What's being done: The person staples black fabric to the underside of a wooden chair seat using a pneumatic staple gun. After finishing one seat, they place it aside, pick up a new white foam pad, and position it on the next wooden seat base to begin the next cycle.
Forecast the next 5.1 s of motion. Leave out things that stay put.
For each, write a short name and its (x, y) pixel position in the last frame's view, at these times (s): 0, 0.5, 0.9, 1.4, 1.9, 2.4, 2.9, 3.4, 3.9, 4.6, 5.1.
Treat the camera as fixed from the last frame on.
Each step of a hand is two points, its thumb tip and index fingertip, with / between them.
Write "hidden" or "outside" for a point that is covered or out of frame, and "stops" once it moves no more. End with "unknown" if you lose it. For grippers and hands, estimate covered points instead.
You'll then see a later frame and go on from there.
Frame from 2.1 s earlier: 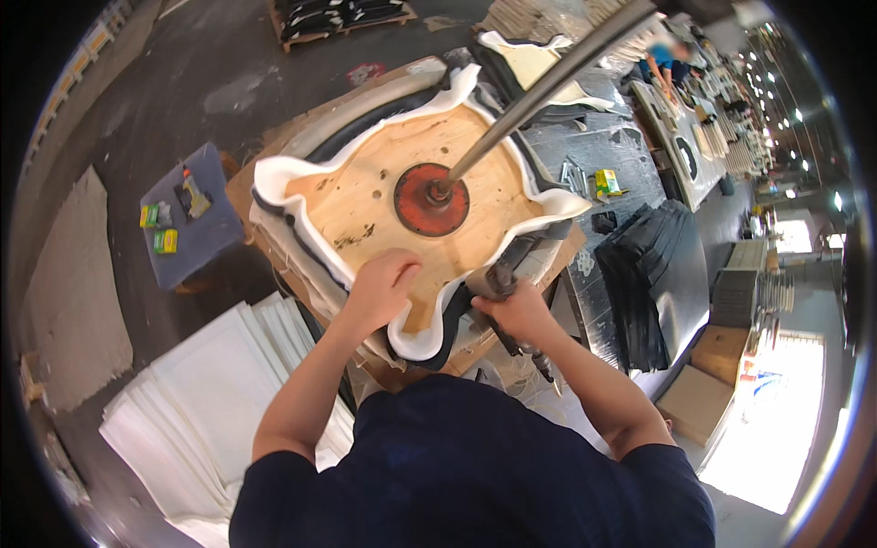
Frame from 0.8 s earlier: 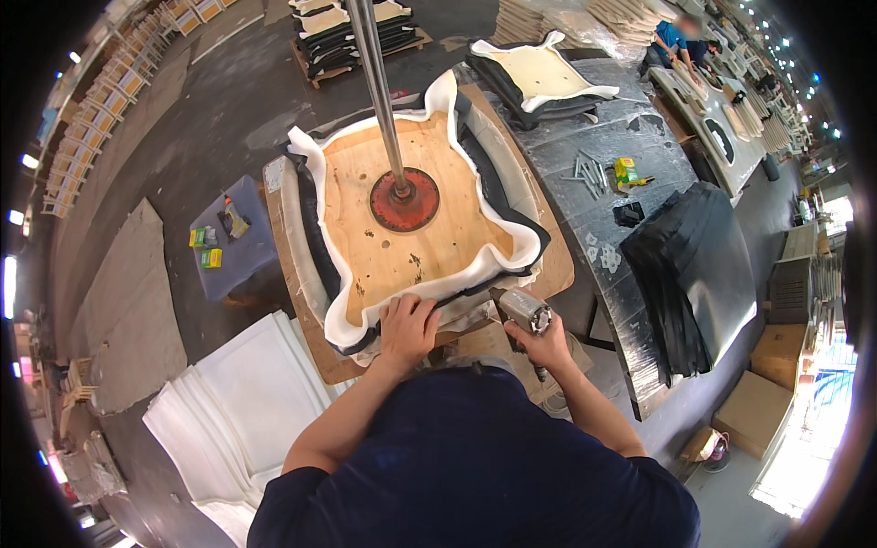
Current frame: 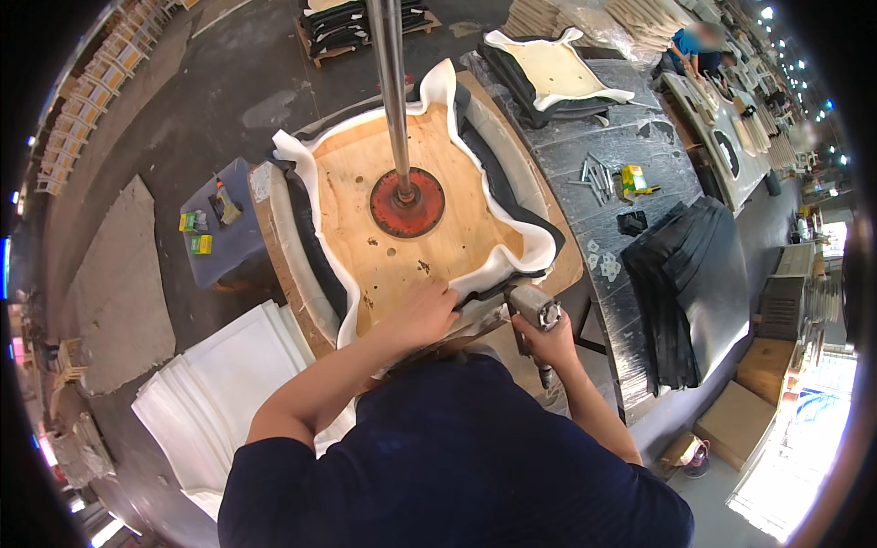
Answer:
pneumatic staple gun: (534, 310) (495, 224) stops
left hand: (455, 313)/(450, 303) (374, 366)/(387, 374) (368, 354)/(381, 364) (412, 343)/(415, 344) (408, 328)/(401, 327) (433, 337)/(428, 328) (450, 313)/(441, 310) (441, 331)/(444, 324) (413, 335)/(408, 326) (379, 328)/(402, 349) (391, 322)/(404, 340)
right hand: (513, 318)/(523, 296) (476, 216)/(481, 217) (486, 200)/(500, 190) (437, 328)/(436, 320) (424, 326)/(425, 322) (483, 314)/(480, 304) (481, 306)/(480, 305) (487, 311)/(484, 307) (460, 317)/(449, 313) (414, 338)/(404, 335) (414, 335)/(409, 333)

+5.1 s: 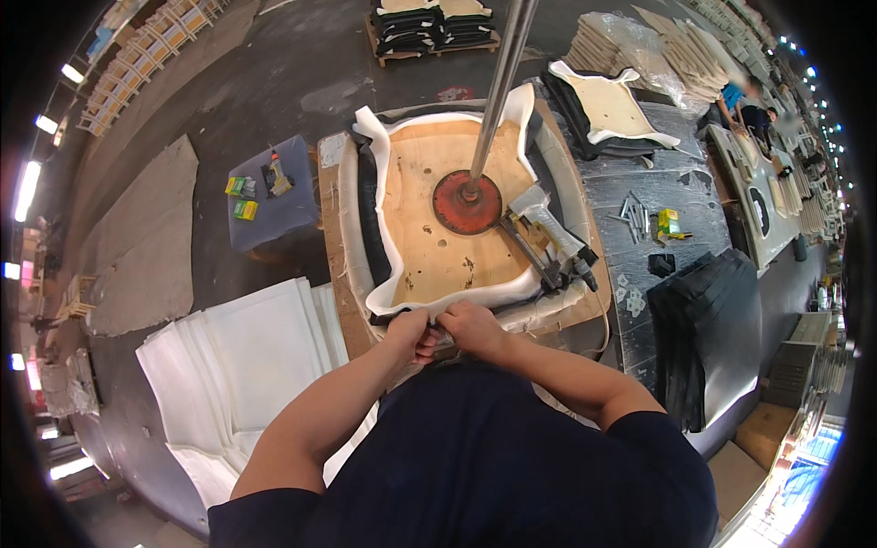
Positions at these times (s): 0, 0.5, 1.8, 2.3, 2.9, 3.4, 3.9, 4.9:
pneumatic staple gun: (544, 230) (544, 230) (606, 253) (576, 349) (552, 294) (549, 294) (546, 287) (556, 275)
left hand: (429, 314)/(437, 333) (420, 316)/(429, 333) (508, 312)/(499, 302) (511, 294)/(501, 294) (519, 290)/(511, 292) (519, 291)/(512, 295) (521, 290)/(515, 292) (475, 328)/(465, 321)
right hand: (449, 329)/(444, 326) (450, 328)/(448, 323) (590, 265)/(600, 241) (563, 343)/(561, 344) (535, 290)/(541, 300) (530, 298)/(541, 310) (529, 289)/(538, 300) (532, 281)/(546, 278)

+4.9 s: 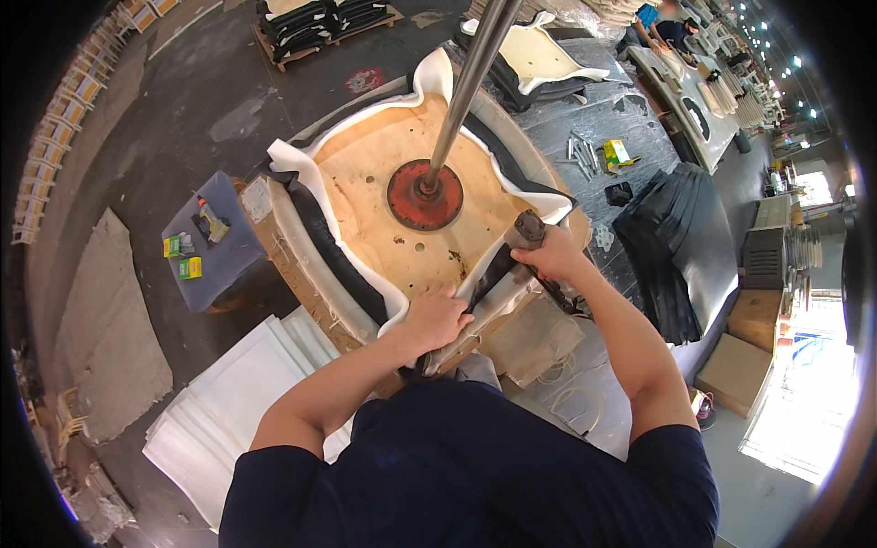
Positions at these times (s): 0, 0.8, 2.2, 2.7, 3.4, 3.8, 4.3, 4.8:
pneumatic staple gun: (534, 244) (520, 281) (546, 261) (535, 252) (528, 254) (533, 254) (521, 253) (519, 260)
left hand: (469, 319)/(457, 314) (458, 300)/(451, 302) (503, 269)/(492, 261) (501, 260)/(494, 260) (498, 262)/(491, 260) (495, 267)/(486, 267) (489, 272)/(480, 268) (487, 272)/(480, 269)
right hand: (512, 256)/(523, 247) (501, 294)/(507, 290) (523, 262)/(531, 269) (516, 260)/(531, 266) (508, 269)/(523, 272) (510, 263)/(522, 269) (501, 265)/(515, 268) (496, 274)/(512, 276)

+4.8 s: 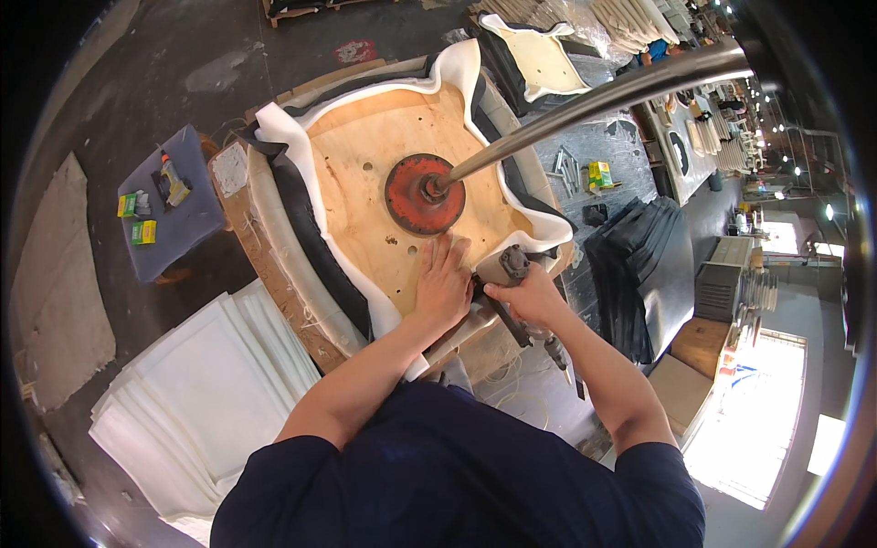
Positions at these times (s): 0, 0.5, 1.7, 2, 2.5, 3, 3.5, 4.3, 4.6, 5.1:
pneumatic staple gun: (510, 278) (506, 290) (499, 300) (493, 297) (499, 300) (491, 304) (478, 295) (557, 272) (496, 297) (488, 257)
left hand: (471, 284)/(463, 279) (466, 292)/(460, 283) (452, 287)/(452, 284) (452, 287)/(454, 287) (456, 298)/(449, 262) (449, 294)/(448, 267) (388, 275)/(389, 255) (308, 277)/(316, 271) (370, 312)/(378, 306) (387, 339)/(392, 341)
right hand: (485, 290)/(499, 293) (481, 302)/(493, 303) (475, 315)/(492, 314) (471, 312)/(485, 310) (476, 311)/(488, 315) (468, 315)/(479, 318) (459, 313)/(472, 279) (535, 284)/(556, 251) (502, 311)/(503, 265) (468, 273)/(460, 225)

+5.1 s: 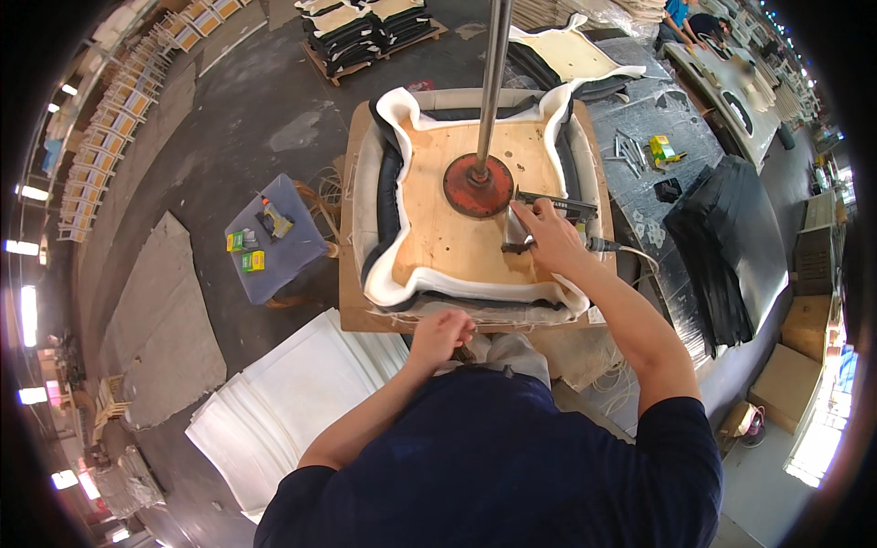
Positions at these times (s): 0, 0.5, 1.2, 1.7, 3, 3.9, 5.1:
pneumatic staple gun: (545, 227) (550, 214) (550, 214) (550, 214) (613, 295) (595, 256) (593, 239)
left hand: (462, 311)/(469, 316) (458, 298)/(480, 313) (464, 300)/(483, 316) (515, 311)/(510, 293) (559, 273)/(551, 274) (562, 261)/(557, 261) (513, 295)/(505, 292)
right hand: (531, 246)/(513, 202) (520, 310)/(516, 300) (547, 298)/(544, 291) (574, 290)/(568, 287) (598, 302)/(602, 295) (576, 264)/(585, 269) (573, 248)/(588, 251)

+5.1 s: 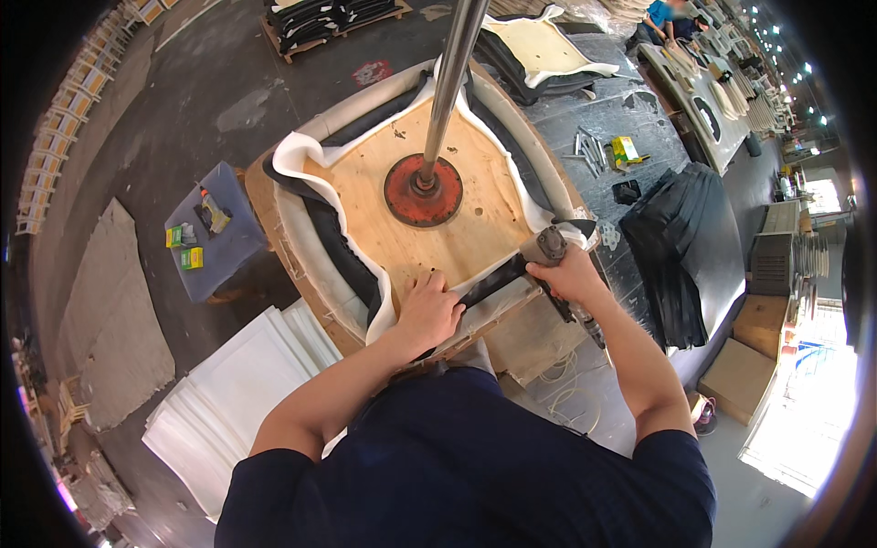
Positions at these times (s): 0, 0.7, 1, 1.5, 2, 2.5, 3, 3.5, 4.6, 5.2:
pneumatic staple gun: (550, 258) (514, 294) (509, 291) (503, 286) (566, 258) (557, 256) (552, 259) (548, 265) (536, 274) (531, 273)
left hand: (459, 310)/(451, 306) (469, 293)/(461, 296) (472, 292)/(465, 295) (467, 292)/(457, 291) (520, 262)/(509, 251) (522, 259)/(515, 255) (517, 262)/(509, 254) (512, 266)/(505, 258) (499, 274)/(492, 264) (491, 276)/(486, 261)
right hand: (527, 266)/(542, 267) (492, 306)/(497, 305) (486, 301)/(496, 305) (478, 296)/(490, 290) (544, 261)/(552, 268) (535, 263)/(546, 266) (529, 269)/(542, 268) (524, 278)/(539, 275) (511, 287)/(524, 284) (504, 285)/(518, 282)

